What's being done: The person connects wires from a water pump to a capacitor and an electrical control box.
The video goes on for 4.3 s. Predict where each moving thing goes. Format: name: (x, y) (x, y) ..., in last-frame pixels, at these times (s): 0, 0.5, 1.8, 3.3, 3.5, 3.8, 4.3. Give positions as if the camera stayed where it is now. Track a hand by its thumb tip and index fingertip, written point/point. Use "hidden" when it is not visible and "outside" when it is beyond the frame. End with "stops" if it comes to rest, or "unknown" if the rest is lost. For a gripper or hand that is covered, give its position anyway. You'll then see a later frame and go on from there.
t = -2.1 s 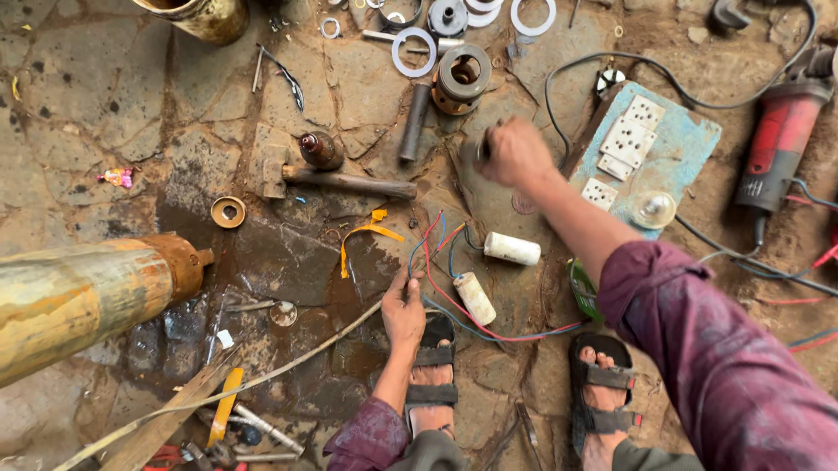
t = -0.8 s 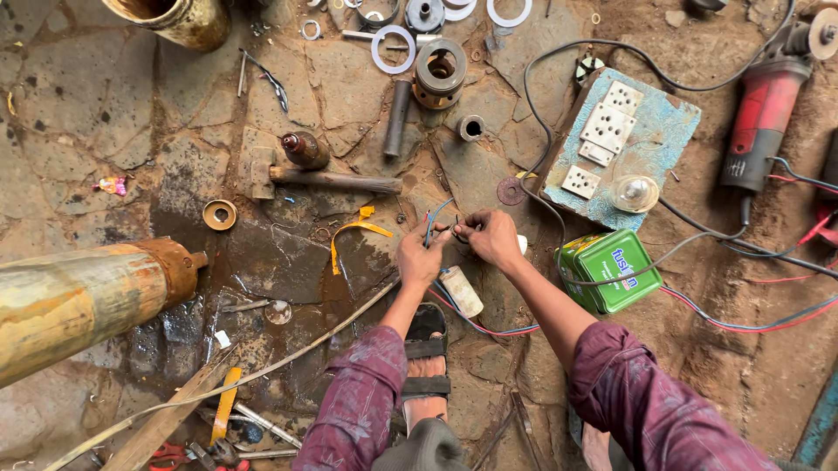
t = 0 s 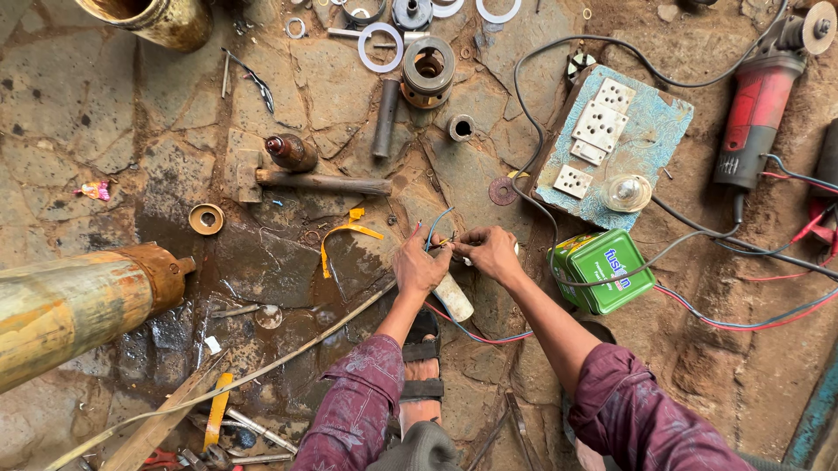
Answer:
flat grey pump cable: (266, 370) (265, 368) (268, 367) (362, 331) (368, 321) (357, 315) (275, 359)
clean white capacitor: (508, 249) (474, 255) (482, 249) (491, 239) stops
dark grey capacitor with red leads: (829, 160) (829, 160) (829, 160) (829, 160) (829, 160) (836, 177) hidden
left hand: (451, 245)/(434, 242) (449, 243)/(435, 243) (448, 247)/(437, 242) (432, 252)/(429, 244) (423, 276)/(428, 275) (421, 300)/(416, 289) (412, 289)/(405, 282)
right hand: (454, 245)/(459, 243) (455, 243)/(457, 238) (458, 228)/(459, 236) (709, 246)/(704, 245) outside outside outside

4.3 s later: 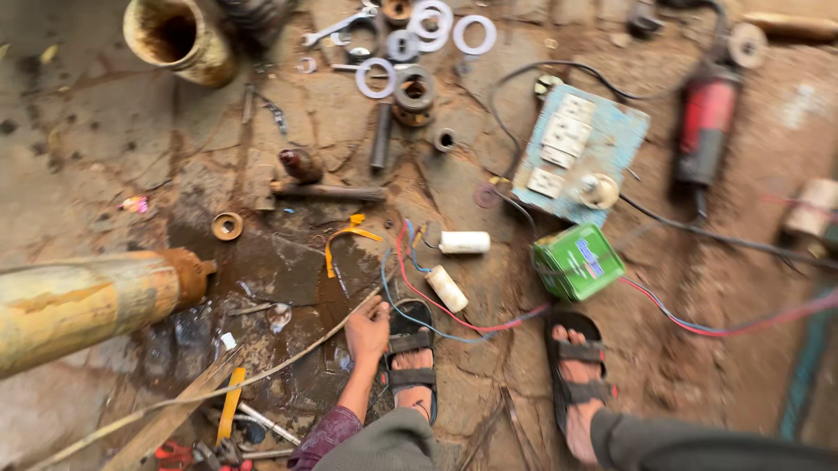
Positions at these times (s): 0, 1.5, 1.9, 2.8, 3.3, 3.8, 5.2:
flat grey pump cable: (255, 377) (246, 398) stops
stained white capacitor: (446, 289) (433, 302) (439, 302) (438, 304) (431, 313) stops
left hand: (385, 305)/(380, 299) (443, 309)/(441, 313) (439, 305)/(438, 307) (427, 290)/(429, 290) (427, 281)/(433, 280) (427, 280)/(430, 283) (436, 284)/(435, 281)
right hand: (821, 265)/(828, 263) (443, 300)/(451, 292) (457, 305)/(457, 298) (453, 298)/(446, 299) (437, 272)/(439, 267) (436, 258)/(440, 251) (470, 293)/(481, 308)

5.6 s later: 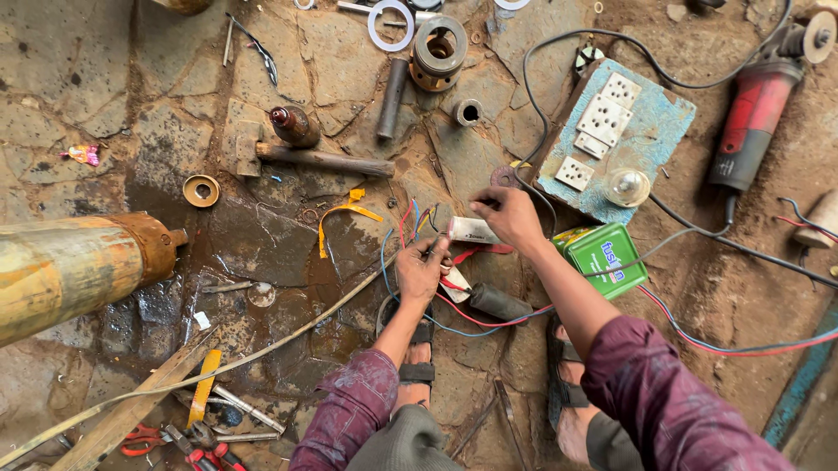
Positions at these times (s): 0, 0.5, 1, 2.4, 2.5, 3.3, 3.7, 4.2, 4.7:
flat grey pump cable: (255, 353) (255, 349) (259, 352) (259, 348) (260, 346) (259, 351) (266, 351) (268, 363) (222, 375)
left hand: (446, 241)/(449, 246) (440, 222)/(438, 224) (444, 228)/(439, 228) (442, 241)/(446, 221) (441, 242)/(446, 218) (427, 236)/(420, 236) (433, 234)/(426, 234) (435, 240)/(430, 240) (384, 278)/(375, 279)
right hand: (471, 207)/(475, 200) (446, 208)/(445, 197) (449, 211)/(445, 202) (454, 211)/(462, 214) (455, 205)/(458, 214) (458, 222)/(463, 219) (505, 264)/(506, 257) (635, 325)/(630, 308) (773, 256)/(790, 249)

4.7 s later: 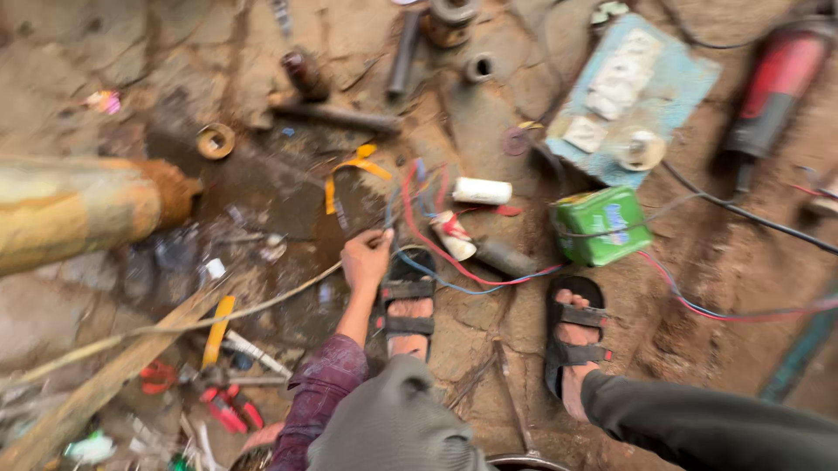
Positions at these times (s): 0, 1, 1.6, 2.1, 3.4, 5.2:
flat grey pump cable: (229, 317) (237, 292) (274, 284) (276, 277) (220, 305) (191, 320)
red, blue and black wire bundle: (663, 276) hidden (662, 243) (657, 249) (650, 253) hidden
left hand: (388, 231)/(379, 233) (384, 228)/(385, 230) (393, 234)/(393, 234) (394, 231)/(394, 232) (401, 209)/(400, 210) (401, 198)/(396, 203)

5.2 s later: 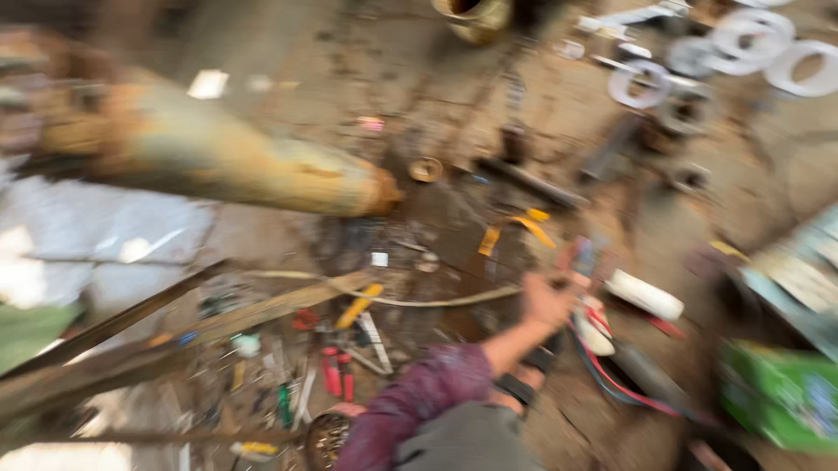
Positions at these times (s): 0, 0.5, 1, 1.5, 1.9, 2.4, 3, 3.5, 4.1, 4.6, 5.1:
flat grey pump cable: (386, 301) (423, 305) (419, 304) (423, 303) (424, 301) (413, 299) (405, 300) (405, 302) (387, 299) (356, 298) (389, 296)
right hand: (770, 174)/(796, 173) outside outside outside outside (626, 306)/(634, 303) (601, 295)/(610, 295) (613, 295)/(620, 291) (607, 308)/(614, 295) (598, 293)/(607, 292) (596, 284)/(602, 279)

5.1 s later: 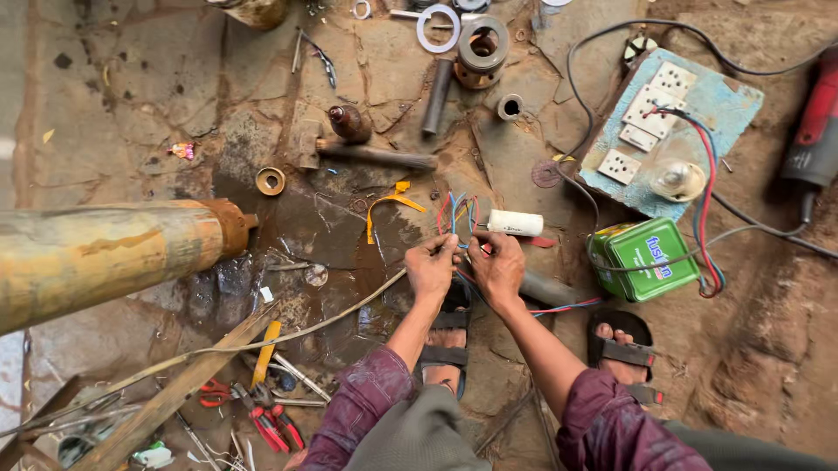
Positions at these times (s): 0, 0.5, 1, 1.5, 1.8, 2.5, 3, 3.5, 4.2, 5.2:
flat grey pump cable: (281, 339) (282, 337) (254, 343) (303, 331) (307, 331) (313, 331) (330, 323) (322, 324) stops
red, blue and black wire bundle: (711, 292) (711, 292) (711, 292) (711, 292) (711, 292) (711, 292) (753, 277) (651, 293) (629, 313) (635, 320)
left hand: (456, 240)/(457, 239) (461, 244)/(461, 243) (467, 245)/(466, 244) (464, 247)/(462, 240) (467, 246)/(466, 241) (471, 244)/(470, 239) (484, 243)/(484, 238) (479, 243)/(478, 239) stops
right hand: (475, 244)/(479, 237) (479, 245)/(483, 238) (492, 254)/(496, 251) (479, 254)/(482, 248) (480, 253)/(483, 248) (551, 229)/(557, 227) (737, 125)/(775, 114) (632, 191)/(618, 200) (489, 244)/(501, 241) (506, 239)/(507, 241)

